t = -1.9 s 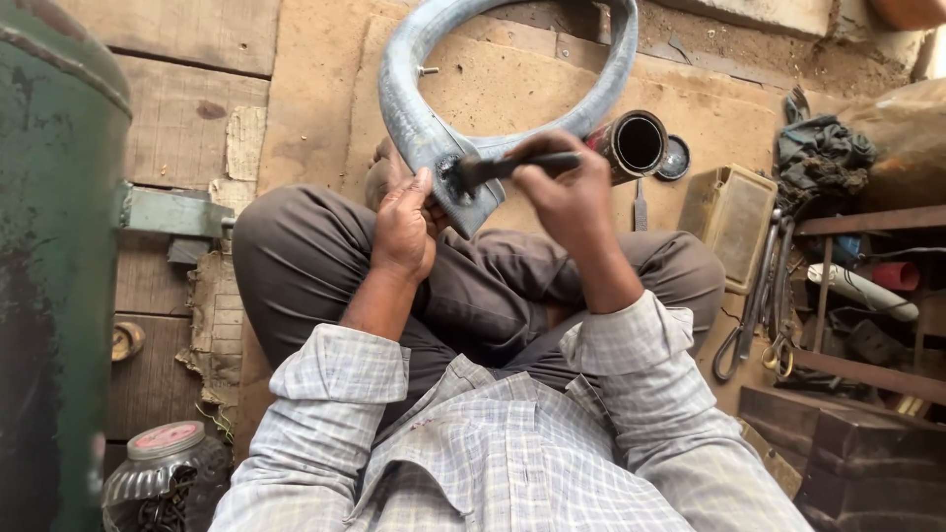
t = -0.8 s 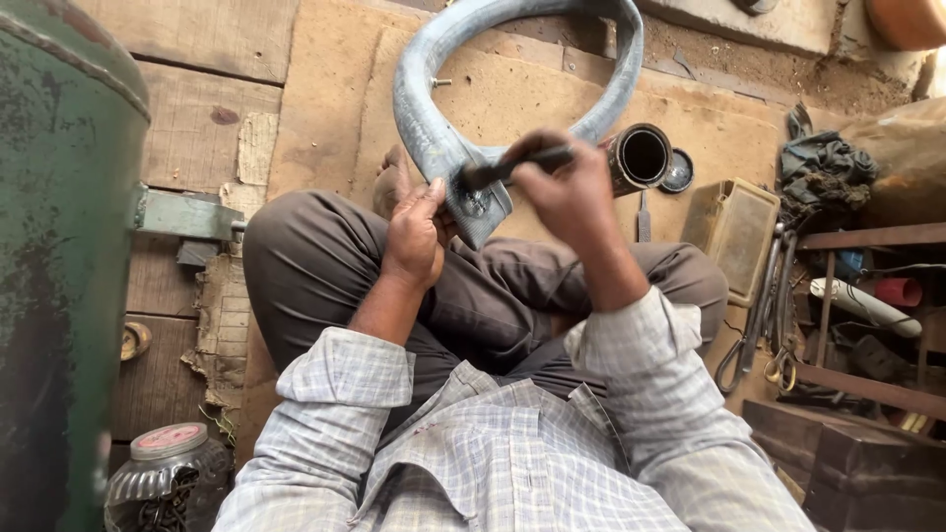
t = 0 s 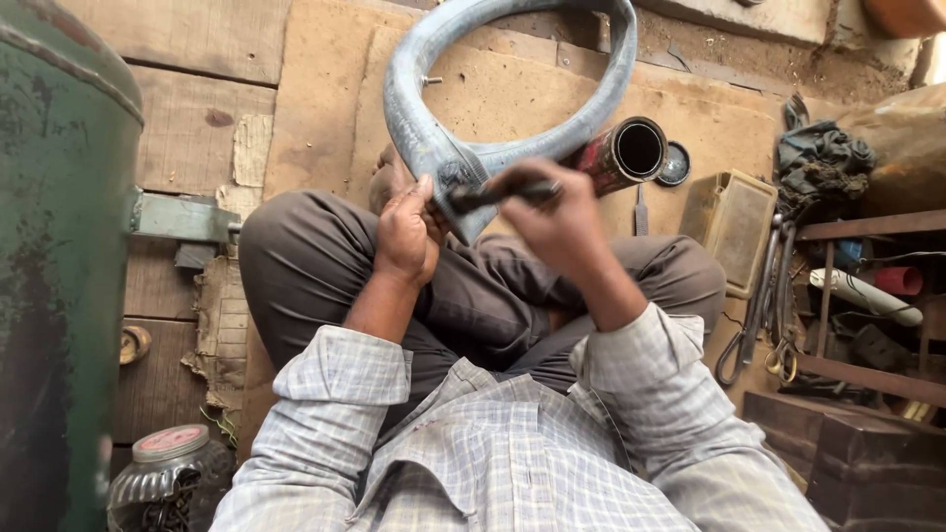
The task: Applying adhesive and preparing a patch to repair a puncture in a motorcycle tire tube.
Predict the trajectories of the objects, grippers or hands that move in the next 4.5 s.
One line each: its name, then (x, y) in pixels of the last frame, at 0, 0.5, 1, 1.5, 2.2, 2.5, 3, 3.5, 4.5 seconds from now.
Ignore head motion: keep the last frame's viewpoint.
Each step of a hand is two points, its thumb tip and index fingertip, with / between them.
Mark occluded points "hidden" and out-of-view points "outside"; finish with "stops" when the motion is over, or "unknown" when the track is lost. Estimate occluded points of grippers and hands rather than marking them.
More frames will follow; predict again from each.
black-handled brush: (501, 192) (501, 196) (502, 207) (510, 197) (513, 184) (512, 187) (510, 185) (493, 181) (516, 153)
left hand: (419, 177)/(434, 158) (421, 176)/(414, 147) (415, 177)/(407, 141) (420, 177)/(413, 148) (422, 173)/(443, 167) (421, 174)/(443, 168) (417, 174)/(435, 166) (421, 176)/(446, 176) (421, 180)/(411, 152)
right hand: (510, 195)/(498, 181) (505, 209)/(491, 203) (505, 216)/(490, 204) (515, 211)/(498, 198) (518, 199)/(502, 185) (511, 201)/(498, 183) (506, 200)/(494, 182) (502, 181)/(494, 166) (511, 168)/(504, 154)

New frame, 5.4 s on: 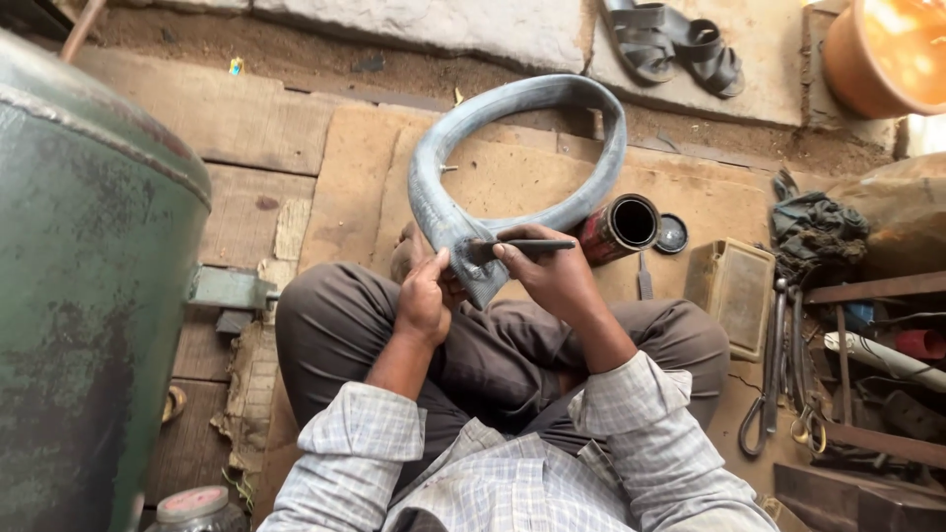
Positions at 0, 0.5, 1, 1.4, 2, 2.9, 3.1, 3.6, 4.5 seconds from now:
black-handled brush: (519, 247) (516, 244) (542, 227) (509, 224) (505, 232) (514, 245) (508, 236) (521, 239) (509, 244)
left hand: (442, 250)/(421, 223) (440, 253)/(461, 242) (433, 243)/(431, 217) (428, 239)/(434, 219) (431, 241)/(420, 213) stops
right hand: (492, 253)/(494, 241) (493, 245)/(495, 236) (523, 232)/(518, 220) (481, 225)/(484, 221) (481, 239)/(482, 239) (490, 248)/(494, 253) (489, 226)/(494, 239) stops

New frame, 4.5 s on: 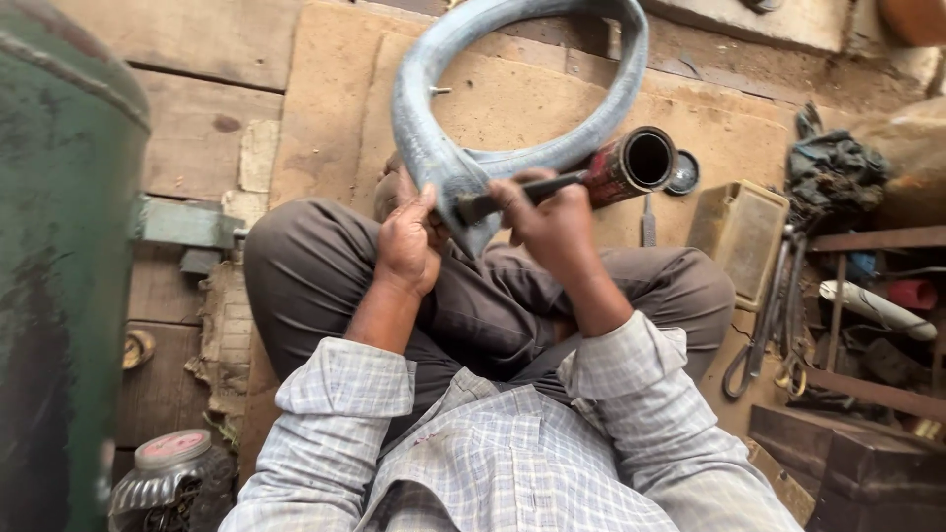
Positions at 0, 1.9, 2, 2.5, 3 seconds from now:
grey-blue rubber inner tube: (417, 127) (480, 107) stops
black-handled brush: (519, 194) (835, 295) hidden hidden hidden
left hand: (426, 186)/(416, 156) (241, 151)/(238, 146) (246, 170)/(241, 167) (253, 198)/(235, 191) (250, 187)/(239, 181)
right hand: (503, 178)/(506, 184) (828, 284)/(838, 274) (837, 274)/(854, 268) (841, 278)/(876, 285) (787, 261)/(784, 261)

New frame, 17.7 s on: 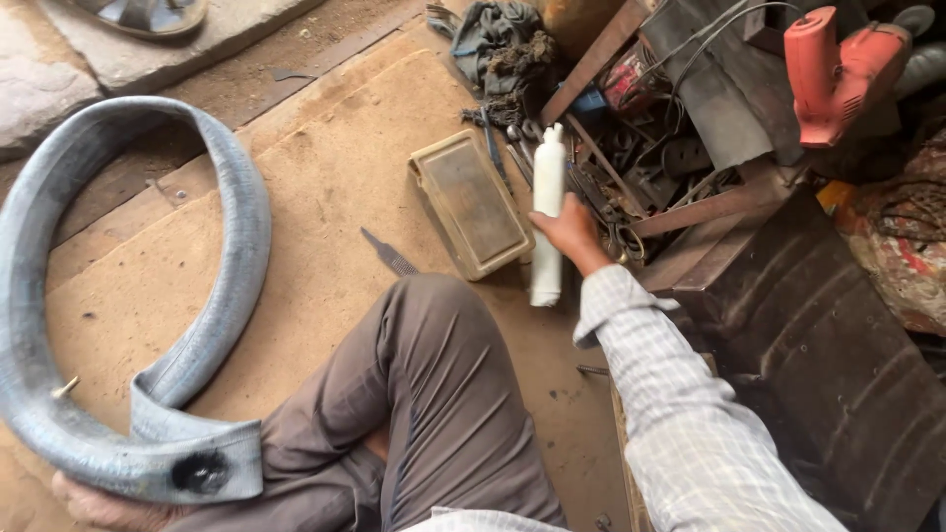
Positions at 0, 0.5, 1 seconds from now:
white roll of patch material: (548, 216) (561, 273) (558, 312)
right hand: (532, 217)/(558, 205) (547, 210)/(555, 204) (498, 167)/(503, 166)

